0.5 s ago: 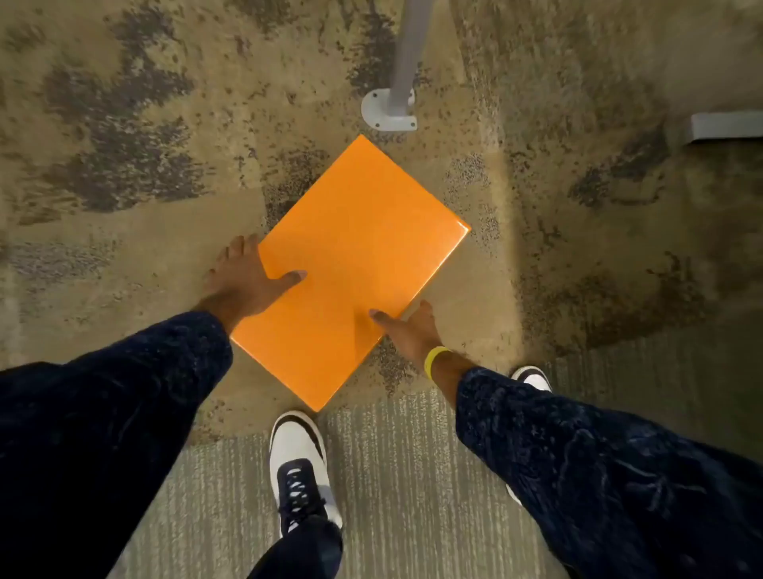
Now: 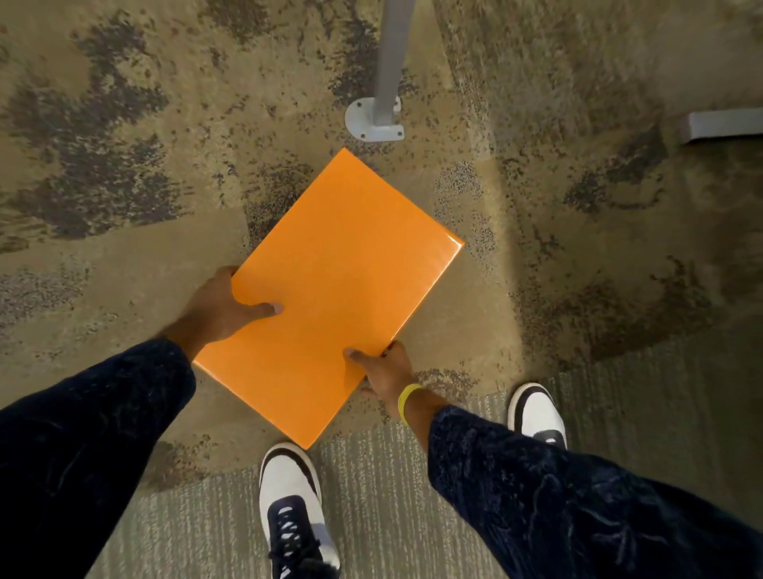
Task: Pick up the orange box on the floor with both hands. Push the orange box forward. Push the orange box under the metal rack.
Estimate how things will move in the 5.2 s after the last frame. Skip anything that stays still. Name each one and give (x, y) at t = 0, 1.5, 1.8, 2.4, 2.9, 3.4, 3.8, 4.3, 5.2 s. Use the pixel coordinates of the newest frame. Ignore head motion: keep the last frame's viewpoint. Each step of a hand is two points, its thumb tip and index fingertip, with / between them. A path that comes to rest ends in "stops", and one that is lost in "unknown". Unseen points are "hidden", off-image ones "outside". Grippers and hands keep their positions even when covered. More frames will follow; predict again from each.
orange box: (329, 298) (670, 245) (695, 245) (734, 238) (737, 238) (737, 238) (737, 238) (718, 234) outside
left hand: (282, 307)/(241, 274) (643, 233)/(621, 209) (663, 227)/(653, 205) (665, 261)/(653, 207) (758, 328)/(744, 236) outside outside/(744, 181) (667, 250)/(634, 190) (726, 209)/(720, 163)
right hand: (344, 348)/(368, 343) (700, 296)/(704, 300) (724, 291)/(719, 293) (718, 301)/(749, 297) (738, 357)/outside (762, 335)/outside (735, 316)/outside (685, 292)/(743, 307) (731, 259)/(758, 280)

